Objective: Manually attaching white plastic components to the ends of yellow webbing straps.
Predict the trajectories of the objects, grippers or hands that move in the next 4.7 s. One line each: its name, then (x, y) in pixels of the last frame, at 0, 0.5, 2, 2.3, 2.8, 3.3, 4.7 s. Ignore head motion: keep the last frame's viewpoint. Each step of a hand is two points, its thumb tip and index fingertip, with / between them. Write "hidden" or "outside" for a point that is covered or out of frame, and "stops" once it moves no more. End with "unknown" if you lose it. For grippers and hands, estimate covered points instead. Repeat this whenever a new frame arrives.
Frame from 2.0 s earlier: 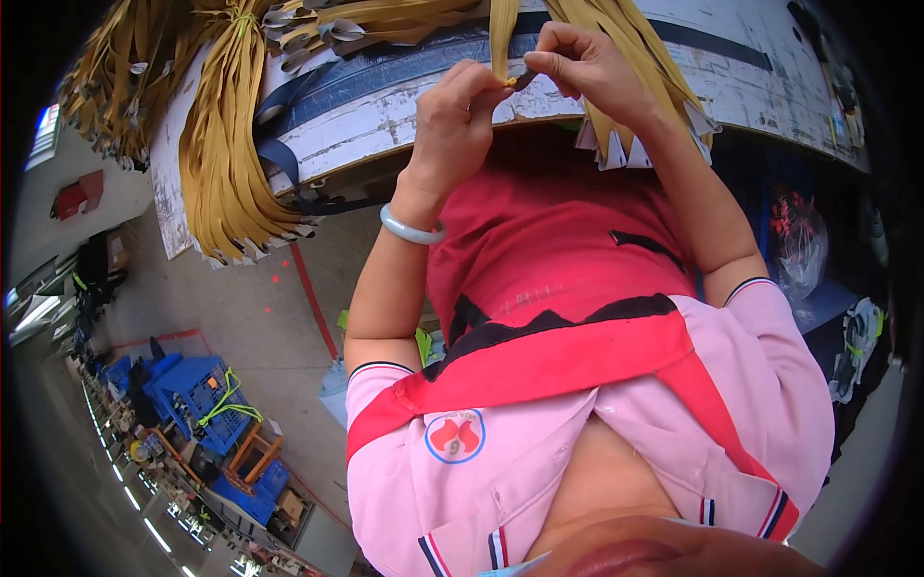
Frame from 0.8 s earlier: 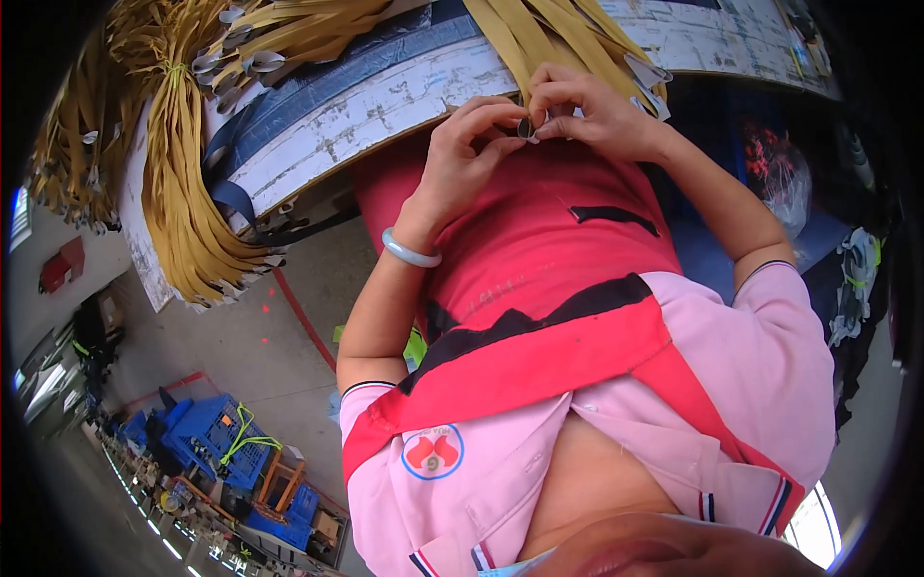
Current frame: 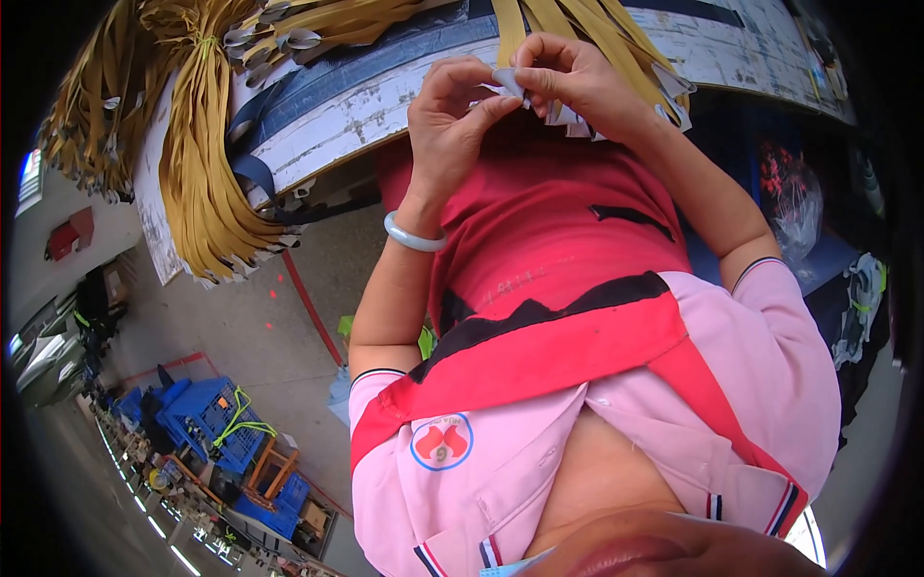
yellow webbing strap with grey-white tip: (510, 36) (503, 48) (484, 52) hidden hidden hidden hidden
yellow webbing strap with grey-white tip: hidden hidden hidden hidden (535, 49) (502, 29) (485, 38)
left hand: (512, 104)/(494, 80) (504, 117)/(502, 102) (483, 103)/(471, 107) (221, 121)/(223, 110) (524, 123)/(533, 106) (514, 95)/(516, 83) (476, 86)/(468, 87)
right hand: (520, 79)/(518, 81) (512, 99)/(513, 97) (510, 75)/(526, 92) (593, 53)/(599, 69) (555, 118)/(555, 108) (525, 81)/(529, 78) (492, 55)/(500, 69)

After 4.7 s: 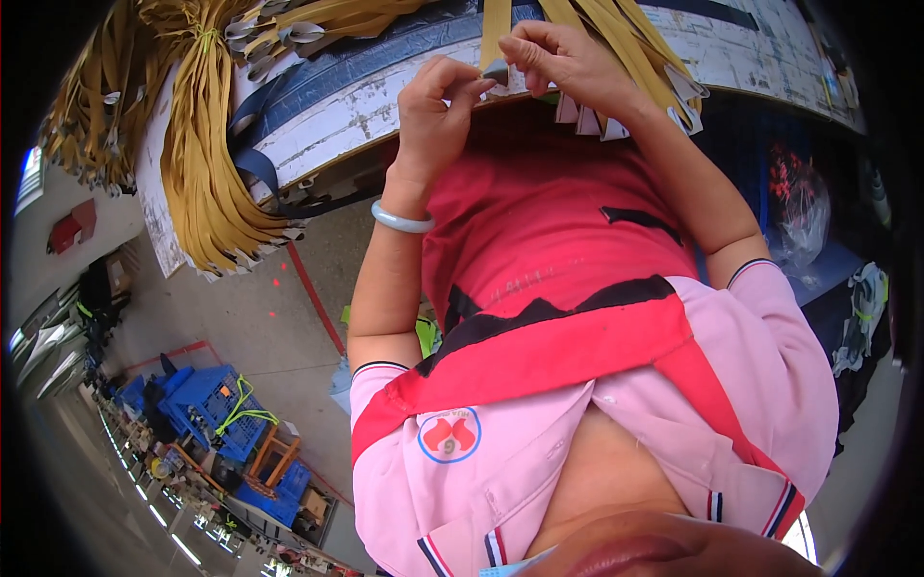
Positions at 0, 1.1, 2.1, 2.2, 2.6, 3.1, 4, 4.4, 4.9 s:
yellow webbing strap with grey-white tip: hidden hidden (555, 44) (551, 42) (527, 37) (524, 25) (505, 51) (288, 44) hidden
left hand: (485, 81)/(477, 82) (237, 45)/(232, 35) (560, 135)/(564, 114) (553, 125)/(555, 105) (528, 105)/(526, 96) (521, 92)/(516, 90) (507, 108)/(494, 108) (248, 91)/(254, 82) (481, 104)/(487, 97)
right hand: (502, 50)/(510, 64) (528, 75)/(543, 85) (582, 130)/(586, 127) (575, 116)/(575, 114) (548, 112)/(545, 106) (531, 88)/(544, 76) (523, 74)/(538, 93) (614, 13)/(608, 22) (665, 79)/(670, 76)

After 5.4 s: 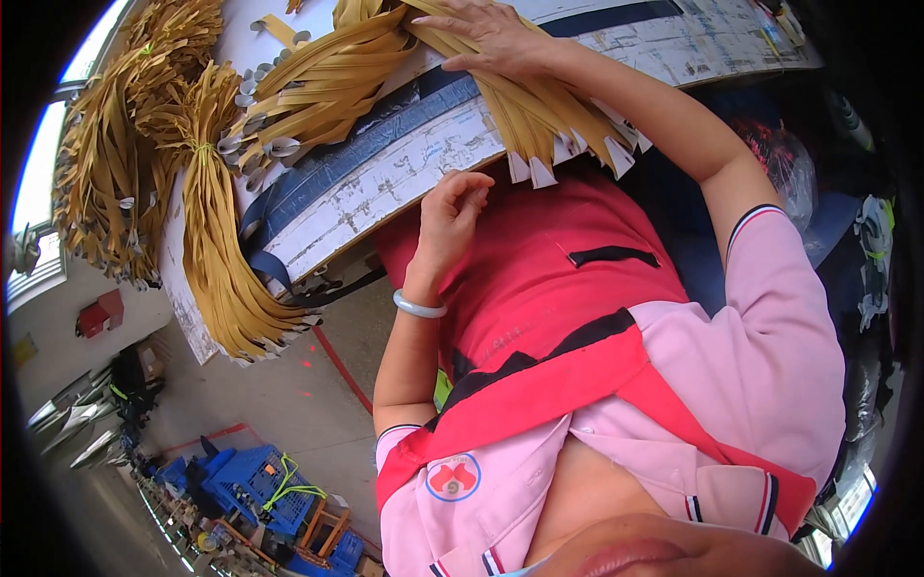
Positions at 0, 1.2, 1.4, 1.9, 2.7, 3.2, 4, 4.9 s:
yellow webbing strap with grey-white tip: hidden (507, 25) (527, 31) (543, 41) (465, 64) (465, 83) (464, 110) (452, 97)
left hand: (483, 192)/(490, 186) (501, 217)/(505, 212) (503, 220)/(507, 214) (515, 212)/(521, 207) (506, 134)/(501, 121) (497, 155)/(485, 142) (484, 177)/(475, 165) (456, 160)/(449, 156)
right hand: (443, 68)/(419, 15) (579, 65)/(569, 56) (604, 92)/(596, 80) (616, 111)/(626, 106) (517, 125)/(521, 120) (511, 143)/(497, 137) (496, 176)/(500, 162) (470, 163)/(476, 154)

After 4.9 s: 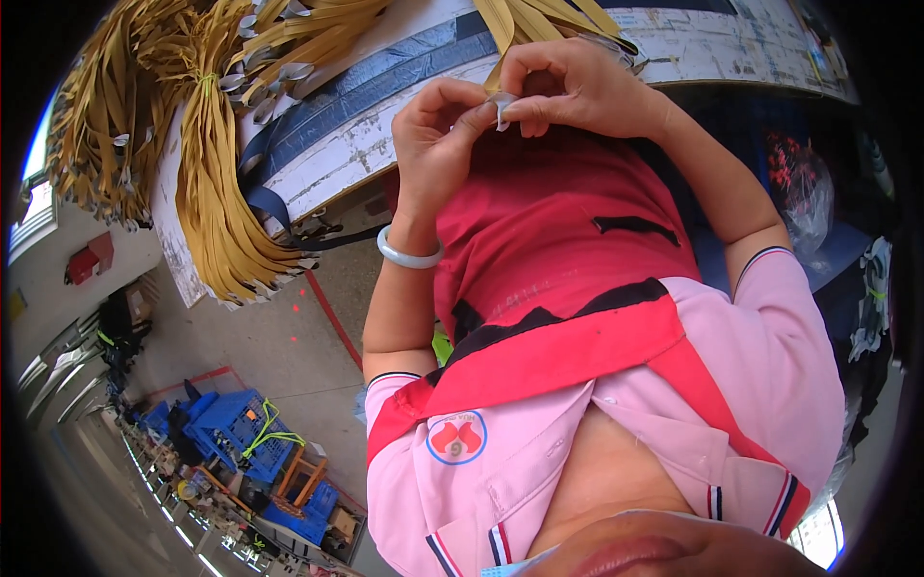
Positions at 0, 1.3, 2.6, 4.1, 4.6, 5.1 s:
yellow webbing strap with grey-white tip: (501, 40) (445, 32) hidden hidden hidden hidden
yellow webbing strap with grey-white tip: hidden hidden (544, 42) (482, 35) (477, 33) (489, 20)
left hand: (494, 107)/(488, 101) (419, 87)/(425, 90) (541, 130)/(543, 114) (482, 106)/(479, 95) (487, 104)/(479, 90) (474, 95)/(470, 91)
right hand: (512, 112)/(518, 103) (513, 54)/(528, 73) (588, 105)/(594, 116) (502, 112)/(496, 96) (500, 101)/(505, 95) (483, 81)/(493, 72)

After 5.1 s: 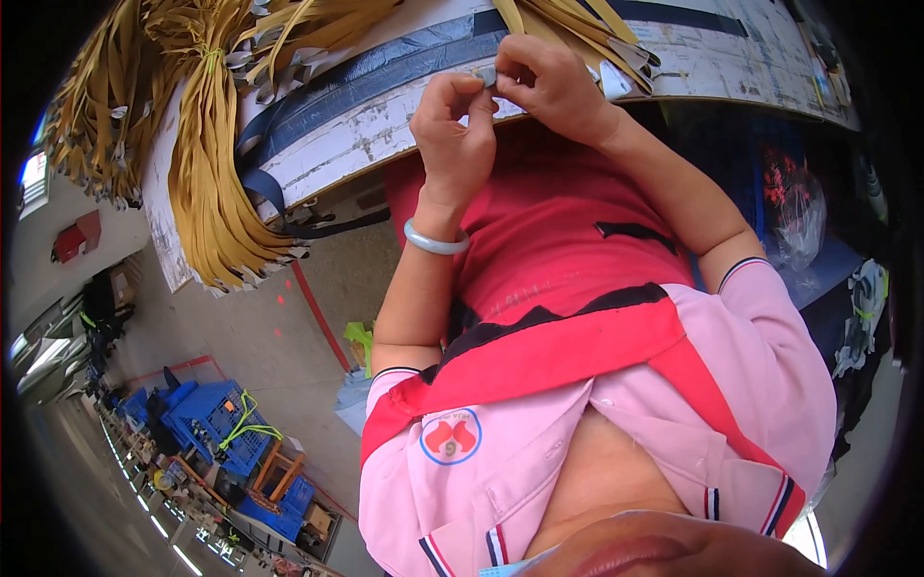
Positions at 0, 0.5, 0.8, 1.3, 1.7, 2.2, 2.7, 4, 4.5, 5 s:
yellow webbing strap with grey-white tip: (508, 20) (503, 35) (491, 40) hidden hidden hidden hidden hidden hidden hidden
yellow webbing strap with grey-white tip: hidden hidden hidden hidden hidden hidden (565, 9) (499, 2) (512, 1) (494, 19)
left hand: (486, 93)/(482, 89) (492, 96)/(491, 91) (490, 105)/(486, 105) (339, 99)/(338, 90) (398, 99)/(402, 92) (518, 111)/(524, 106) (580, 79)/(582, 60) (526, 62)/(522, 48) (511, 45)/(508, 31) (495, 64)/(496, 67)
right hand: (496, 81)/(507, 72) (509, 76)/(521, 93) (525, 80)/(537, 94) (580, 88)/(585, 97) (651, 61)/(644, 43) (649, 56)/(650, 46) (637, 58)/(639, 49) (536, 59)/(536, 54) (532, 36)/(534, 27) (531, 31)/(541, 52)

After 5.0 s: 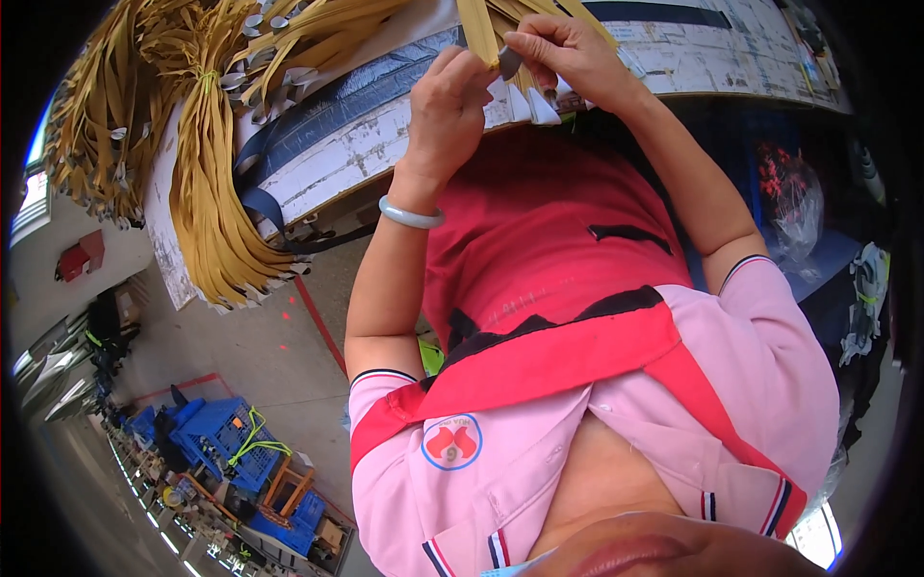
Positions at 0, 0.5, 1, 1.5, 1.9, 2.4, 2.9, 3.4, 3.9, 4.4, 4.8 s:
yellow webbing strap with grey-white tip: hidden hidden (571, 25) (521, 28) (504, 27) (474, 23) (460, 26) (470, 37) (303, 47) (385, 23) (385, 23)
left hand: (481, 73)/(483, 77) (493, 90)/(484, 90) (267, 111)/(268, 103) (536, 90)/(537, 66) (508, 81)/(504, 71) (489, 74)/(483, 64) (475, 64)/(473, 64) (472, 78)/(466, 78) (253, 94)/(258, 89) (415, 95)/(418, 88) (505, 103)/(509, 91)
right hand: (515, 38)/(526, 59) (488, 66)/(504, 81) (615, 53)/(622, 56) (563, 83)/(568, 73) (529, 71)/(523, 64) (505, 70)/(507, 68) (489, 51)/(504, 50) (490, 54)/(495, 68) (547, 41)/(558, 56) (618, 86)/(613, 61) (613, 70)/(605, 64)

